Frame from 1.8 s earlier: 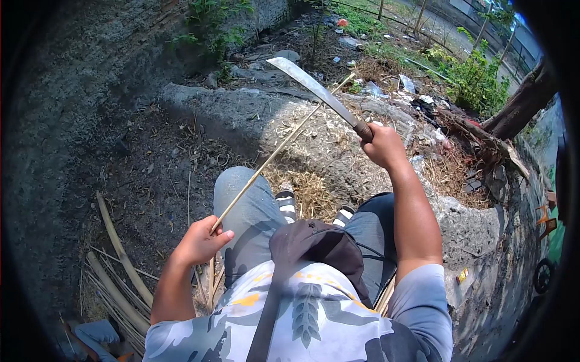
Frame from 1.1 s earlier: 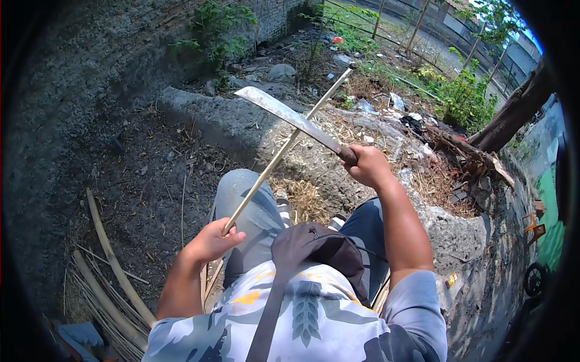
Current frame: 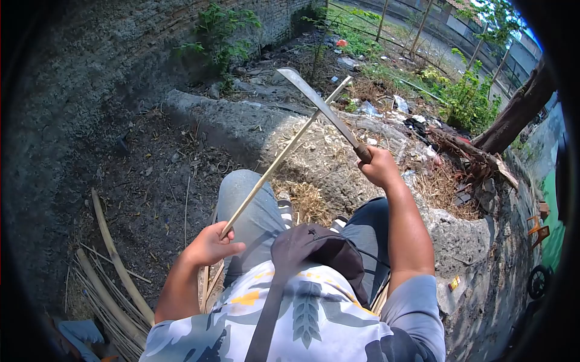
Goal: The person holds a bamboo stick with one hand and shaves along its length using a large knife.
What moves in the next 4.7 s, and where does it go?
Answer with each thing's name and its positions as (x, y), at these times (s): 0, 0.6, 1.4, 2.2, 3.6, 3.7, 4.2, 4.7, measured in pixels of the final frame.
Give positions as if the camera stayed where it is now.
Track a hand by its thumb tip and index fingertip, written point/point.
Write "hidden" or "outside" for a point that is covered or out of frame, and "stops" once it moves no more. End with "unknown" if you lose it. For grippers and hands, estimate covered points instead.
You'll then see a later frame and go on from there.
large knife with wooden handle: (326, 110) (288, 146) (287, 154) (283, 161) (290, 155) (294, 148) (305, 146) (319, 144)
thin bamboo stick: (276, 163) (274, 175) (296, 149) (317, 146) (317, 152) (315, 152) (307, 158) (311, 167)
left hand: (245, 246)/(230, 240) (241, 222)/(241, 223) (257, 225)/(251, 222) (265, 214)/(260, 222) (264, 216)/(264, 225) (265, 218)/(264, 225) (254, 227)/(254, 236) (251, 233)/(251, 242)
right hand: (362, 164)/(361, 158) (335, 174)/(348, 167) (351, 182)/(353, 175) (352, 179)/(354, 173) (348, 175)/(352, 171) (353, 173)/(356, 169) (361, 178)/(363, 172) (374, 182)/(376, 178)

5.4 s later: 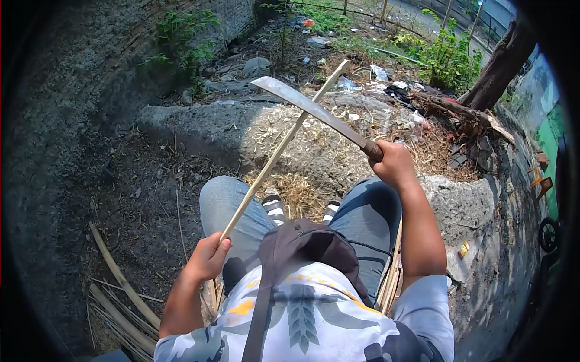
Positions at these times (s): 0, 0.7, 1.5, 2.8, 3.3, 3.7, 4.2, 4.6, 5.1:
large knife with wooden handle: (321, 112) (272, 142) (256, 170) (274, 152) (293, 139) (299, 126) (252, 171) (263, 178) (274, 163)
thin bamboo stick: (276, 155) (277, 164) (278, 158) (290, 175) (286, 168) (274, 174) (283, 157) (283, 167) (283, 162)
left hand: (228, 239)/(228, 247) (223, 243)/(220, 248) (237, 236)/(232, 240) (240, 244)/(237, 257) (231, 248)/(232, 262) (224, 255)/(221, 267) (232, 242)/(233, 260) (226, 245)/(227, 260) (231, 243)/(233, 259)
right hand: (373, 158)/(377, 153) (337, 174)/(337, 166) (329, 181)/(330, 173) (338, 176)/(340, 170) (353, 175)/(356, 169) (357, 165)/(358, 159) (331, 177)/(332, 169) (337, 177)/(339, 172) (349, 182)/(348, 174)

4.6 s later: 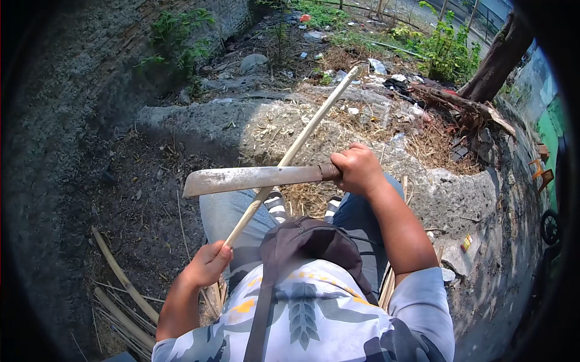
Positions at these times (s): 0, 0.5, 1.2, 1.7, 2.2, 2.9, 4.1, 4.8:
large knife with wooden handle: (263, 176) (273, 161) (257, 178) (261, 174) (277, 160) (281, 136) (282, 124) (263, 149)
thin bamboo stick: (283, 165) (282, 160) (280, 164) (285, 165) (290, 163) (276, 165) (273, 158) (284, 165)
left hand: (228, 245)/(229, 261) (233, 243)/(235, 259) (243, 250)/(236, 254) (248, 257)/(237, 257) (246, 251)/(234, 252) (236, 252)/(226, 256) (243, 240)/(232, 243) (250, 247)/(241, 246)
right hand: (337, 173)/(340, 168) (350, 178)/(349, 170) (336, 175)/(336, 172) (337, 180)/(336, 173) (352, 157)/(352, 152) (347, 164)/(349, 157) (345, 159)/(345, 153) (335, 172)/(334, 165)

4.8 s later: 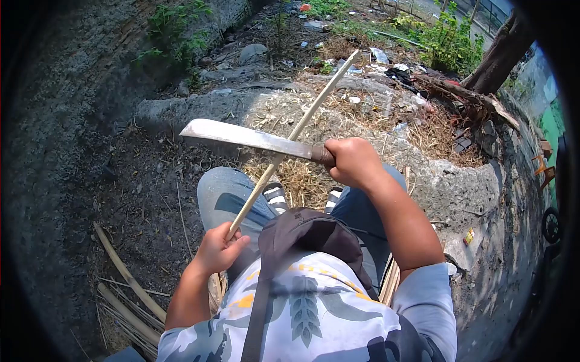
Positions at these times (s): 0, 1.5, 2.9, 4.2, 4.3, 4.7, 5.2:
large knife with wooden handle: (259, 139) (243, 173) (315, 93) (255, 172) (259, 170) (246, 176) (248, 172)
thin bamboo stick: (281, 156) (277, 155) (259, 172) (274, 168) (275, 166) (290, 143) (281, 148)
left hand: (247, 240)/(238, 240) (245, 240)/(235, 241) (214, 249)/(212, 257) (237, 258)/(226, 256) (237, 256)/(227, 255) (238, 225)/(240, 240) (236, 226)/(238, 241)
right hand: (334, 162)/(334, 155) (323, 169)/(321, 161) (360, 136)/(364, 132) (334, 170)/(331, 163) (336, 169)/(334, 164) (325, 176)/(325, 169) (327, 178)/(326, 168)

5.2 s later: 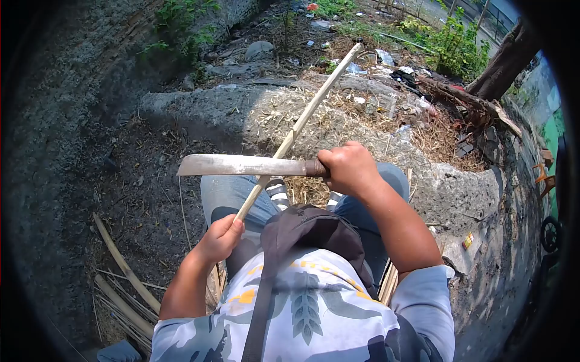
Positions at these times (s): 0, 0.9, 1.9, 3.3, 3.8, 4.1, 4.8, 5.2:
large knife with wooden handle: (254, 166) (274, 134) (282, 108) (256, 145) (255, 142) (254, 143) (250, 147) (263, 123)
thin bamboo stick: (287, 143) (280, 153) (266, 152) (242, 164) (244, 161) (246, 158) (252, 160) (251, 155)
left hand: (239, 219)/(241, 235) (235, 229)/(235, 243) (216, 233)/(218, 248) (212, 234)/(215, 242) (211, 234)/(211, 244) (211, 233)/(209, 242) (209, 229)/(212, 240) (213, 228)/(214, 238)
right hand: (332, 175)/(331, 165) (344, 158)/(344, 150) (348, 140)/(350, 134) (315, 154)/(318, 146) (312, 153)/(316, 146) (313, 156)/(317, 149) (316, 147)/(314, 140) (321, 143)/(320, 138)

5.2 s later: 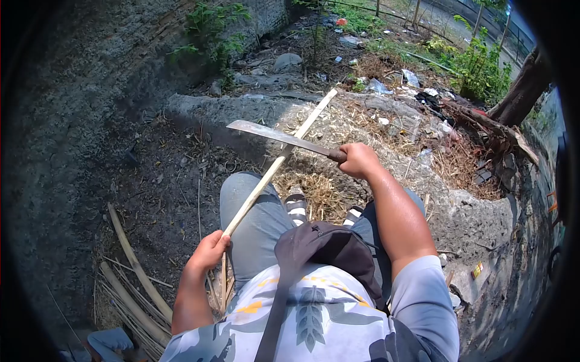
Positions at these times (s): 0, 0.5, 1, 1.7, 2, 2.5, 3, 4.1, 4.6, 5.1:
large knife with wooden handle: (288, 138) (285, 136) (268, 176) (271, 166) (304, 122) (288, 142) (291, 136) (305, 109) (354, 98) (281, 129)
thin bamboo stick: (274, 169) (273, 165) (274, 166) (276, 167) (276, 168) (277, 166) (278, 165) (270, 158) stops
right hand: (343, 163)/(342, 159) (344, 161)/(343, 156) (328, 173)/(325, 168) (333, 166)/(332, 162) (350, 155)/(352, 152) (347, 156)/(346, 151) (341, 163)/(345, 157) (344, 149)/(352, 144) (358, 141)/(365, 143) (329, 164)/(336, 155)

